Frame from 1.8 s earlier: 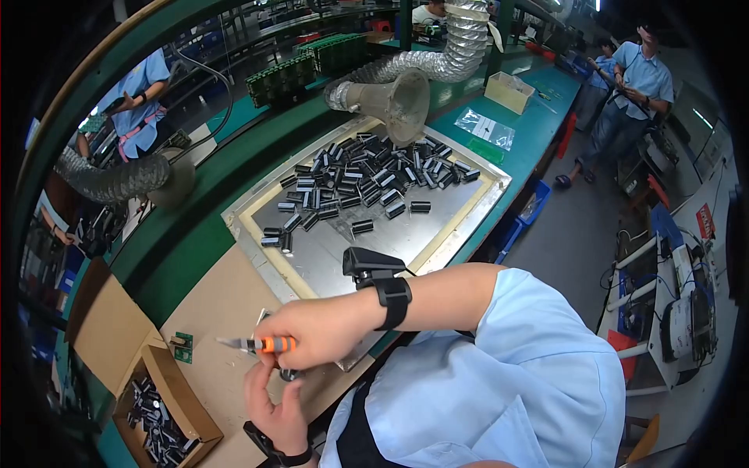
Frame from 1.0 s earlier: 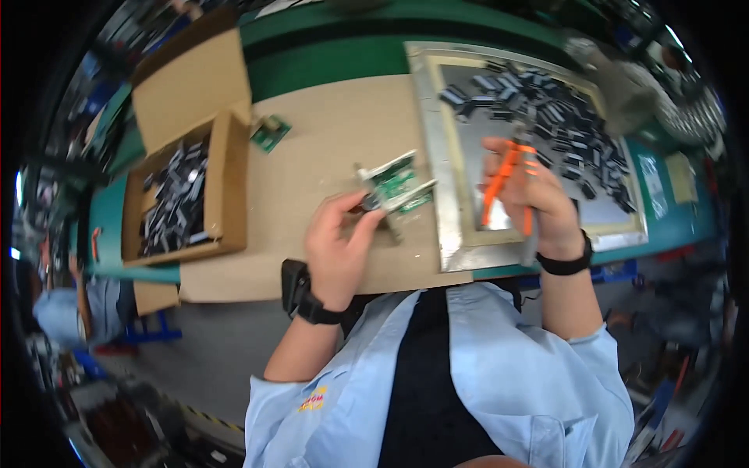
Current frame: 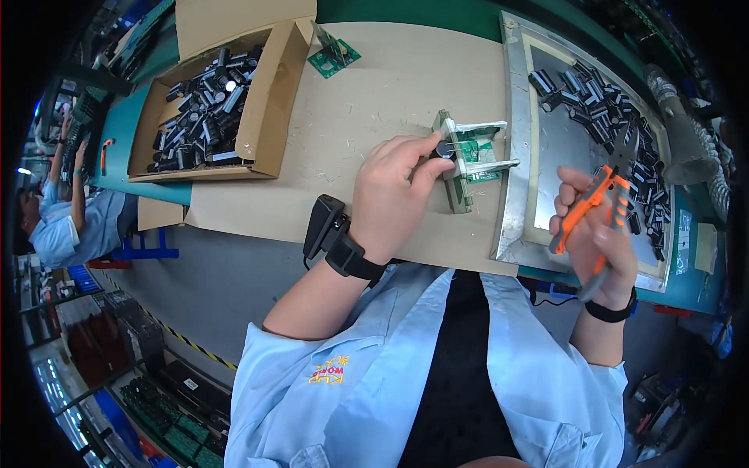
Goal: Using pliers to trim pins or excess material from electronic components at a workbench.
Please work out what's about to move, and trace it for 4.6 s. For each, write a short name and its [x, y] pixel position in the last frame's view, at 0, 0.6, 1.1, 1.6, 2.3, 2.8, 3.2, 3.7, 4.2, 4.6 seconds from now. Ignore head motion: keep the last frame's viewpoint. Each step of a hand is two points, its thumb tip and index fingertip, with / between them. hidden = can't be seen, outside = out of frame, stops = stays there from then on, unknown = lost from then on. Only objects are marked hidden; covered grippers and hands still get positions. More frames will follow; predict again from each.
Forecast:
orange-handled cutting pliers: [609, 190] [503, 202] [493, 192] [487, 191] [504, 187] [560, 189] [613, 195] [575, 104] [577, 107] [540, 134]
black cylindrical capacitor: [445, 150] [445, 144] [447, 141] [449, 142] [442, 137] [219, 94] hidden hidden hidden hidden
black cylindrical capacitor: hidden hidden hidden hidden hidden hidden hidden [550, 102] [544, 95] [489, 88]
left hand: [441, 164]/[436, 141] [442, 159]/[437, 137] [437, 152]/[438, 130] [437, 152]/[439, 132] [437, 152]/[438, 133] [227, 94]/[209, 87] [268, 99]/[260, 81] [479, 75]/[480, 63] [480, 94]/[484, 86] [491, 100]/[495, 90]
right hand: [604, 229]/[566, 171] [500, 230]/[484, 216] [478, 214]/[468, 211] [464, 215]/[470, 222] [503, 193]/[478, 207] [565, 209]/[526, 182] [605, 196]/[591, 170] [567, 113]/[576, 101] [542, 119]/[550, 94] [508, 134]/[515, 102]

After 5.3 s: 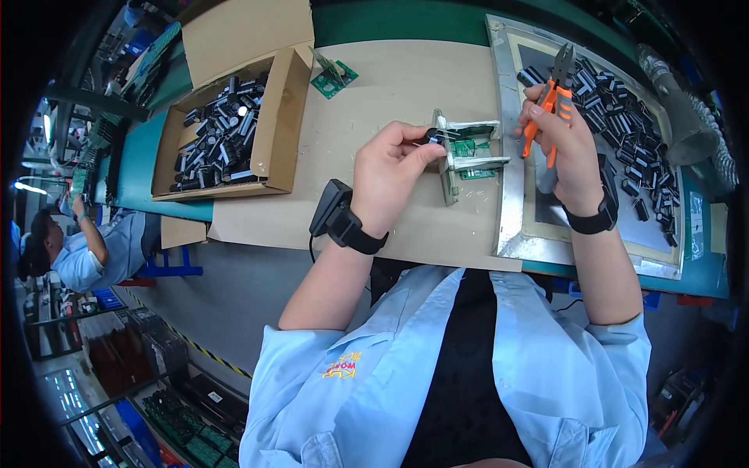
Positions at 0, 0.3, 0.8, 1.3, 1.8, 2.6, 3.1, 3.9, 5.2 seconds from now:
orange-handled cutting pliers: [555, 103] [572, 140] [520, 195] [493, 194] [482, 188] [481, 189] [528, 191] [569, 209] [638, 181]
black cylindrical capacitor: [433, 138] [436, 144] [440, 142] [442, 143] [442, 143] [442, 142] [438, 139] [329, 134] hidden
left hand: [437, 151]/[432, 133] [438, 156]/[434, 141] [440, 156]/[434, 140] [441, 155]/[436, 142] [441, 155]/[437, 143] [441, 154]/[437, 144] [436, 157]/[429, 132] [340, 149]/[311, 127] [459, 187]/[459, 159]
right hand: [539, 107]/[527, 93] [557, 157]/[538, 136] [519, 221]/[493, 198] [482, 214]/[473, 211] [465, 200]/[462, 207] [457, 191]/[465, 214] [537, 179]/[497, 189] [571, 220]/[543, 189] [627, 188]/[636, 164]

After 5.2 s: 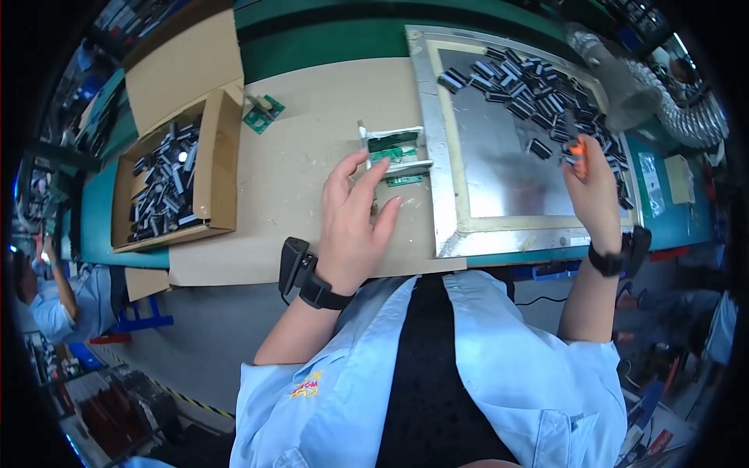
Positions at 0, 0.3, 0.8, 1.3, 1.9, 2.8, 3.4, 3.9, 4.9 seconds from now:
orange-handled cutting pliers: [578, 156] [544, 140] [479, 170] [486, 152] [471, 173] [423, 194] [406, 188] [402, 189] [436, 179]
black cylindrical capacitor: [540, 149] [537, 148] [441, 207] [362, 143] [365, 144] [369, 144] [371, 143] [371, 143] [353, 134]
left hand: [391, 198]/[385, 171] [389, 213]/[386, 186] [442, 223]/[438, 186] [363, 159]/[358, 138] [364, 157]/[360, 140] [365, 155]/[363, 143] [364, 155]/[366, 143] [365, 155]/[366, 144] [358, 145]/[350, 131]
right hand: [568, 165]/[573, 140] [544, 152]/[548, 129] [453, 213]/[441, 176] [498, 154]/[455, 148] [474, 192]/[439, 170] [411, 206]/[404, 208] [386, 196]/[392, 213] [374, 195]/[390, 216] [434, 171]/[411, 187]

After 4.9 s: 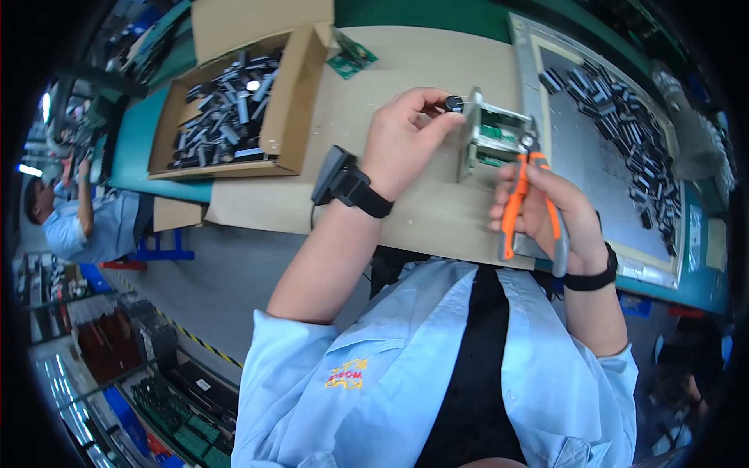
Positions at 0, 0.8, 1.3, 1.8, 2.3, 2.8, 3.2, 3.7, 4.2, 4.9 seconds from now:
orange-handled cutting pliers: [532, 175] [623, 201] [670, 238] [645, 213] [629, 210] [600, 172] [582, 188] [549, 211] [501, 212] [499, 210]
green and white circuit-board jig: [491, 138] [491, 138] [491, 138] [496, 155] [493, 163] stops
black cylindrical capacitor: [638, 195] [638, 195] [638, 195] [638, 195] [593, 234] [461, 125] [457, 145] [459, 148] [461, 149] [469, 151]
left hand: [459, 118]/[453, 101] [346, 107]/[334, 84] [471, 179]/[488, 159] [450, 193]/[467, 165] [546, 230]/[555, 196] [471, 148]/[468, 115] [454, 158]/[456, 134] [456, 159]/[457, 141] stops
right hand: [533, 167]/[504, 176] [647, 194]/[598, 164] [663, 239]/[658, 217] [642, 224]/[649, 208] [609, 240]/[589, 182] [623, 179]/[568, 151] [590, 209]/[551, 173] [546, 232]/[523, 213] [487, 231]/[478, 227] [476, 218]/[477, 229]

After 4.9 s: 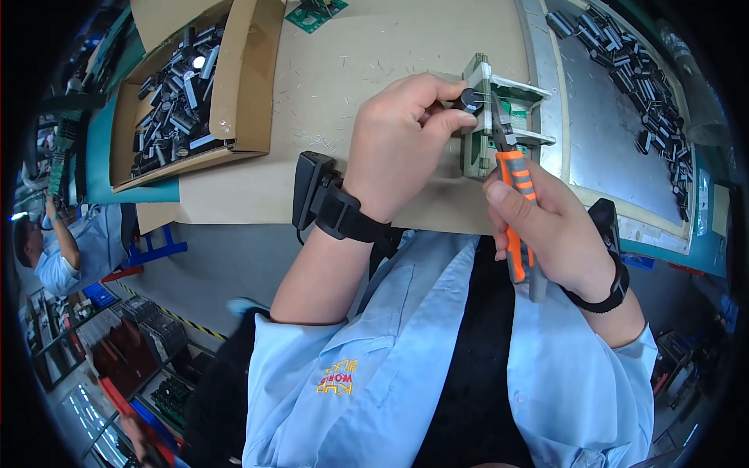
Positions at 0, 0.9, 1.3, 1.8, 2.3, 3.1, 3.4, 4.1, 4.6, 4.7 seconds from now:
orange-handled cutting pliers: [514, 174] [587, 160] [604, 161] [681, 166] [640, 125] [571, 147] [633, 124] [610, 146] [588, 162] [562, 165]
black cylindrical capacitor: [469, 101] [436, 80] [171, 85] hidden hidden hidden hidden hidden hidden hidden
black cylindrical capacitor: [644, 142] [644, 142] [644, 142] [644, 142] hidden hidden [428, 82] [437, 89] [438, 98] [440, 96]
left hand: [457, 114]/[457, 93] [441, 102]/[430, 75] [171, 82]/[154, 81] [412, 101]/[408, 69] [451, 123]/[452, 92] [526, 138]/[533, 97] [455, 92]/[452, 58] [457, 100]/[454, 78] [451, 107]/[454, 87] [451, 107]/[456, 86]
right hand: [488, 187]/[487, 197] [592, 177]/[555, 159] [614, 174]/[579, 149] [666, 160]/[661, 144] [636, 132]/[647, 132] [543, 168]/[563, 103] [600, 138]/[603, 91] [587, 157]/[580, 121] [588, 176]/[554, 145] [552, 184]/[525, 167]

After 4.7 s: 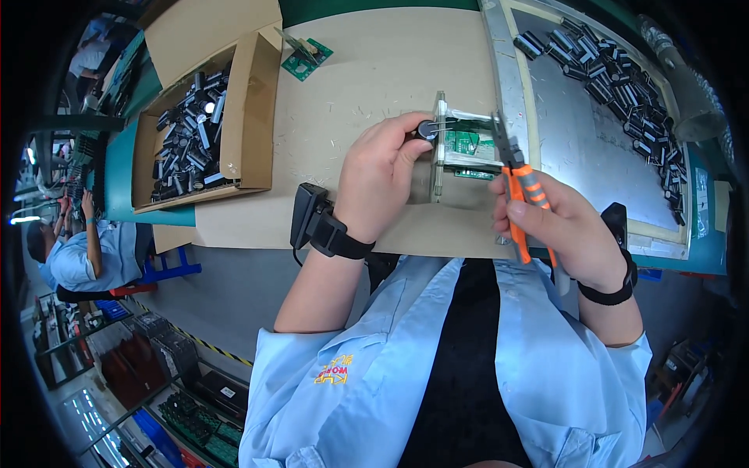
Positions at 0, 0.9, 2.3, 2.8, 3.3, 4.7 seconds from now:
orange-handled cutting pliers: [524, 187] [483, 191] [473, 191] [522, 189] [546, 188] [536, 231]
black cylindrical capacitor: [426, 130] [449, 127] [458, 126] [429, 123] [416, 140] [450, 164]
left hand: [422, 144]/[425, 124] [429, 143]/[433, 106] [427, 140]/[438, 109] [417, 139]/[419, 112] [415, 166]/[408, 126] [450, 187]/[464, 152]
right hand: [511, 206]/[492, 193] [463, 204]/[459, 210] [443, 196]/[456, 211] [526, 191]/[491, 189] [544, 197]/[514, 181] [539, 292]/[495, 214]

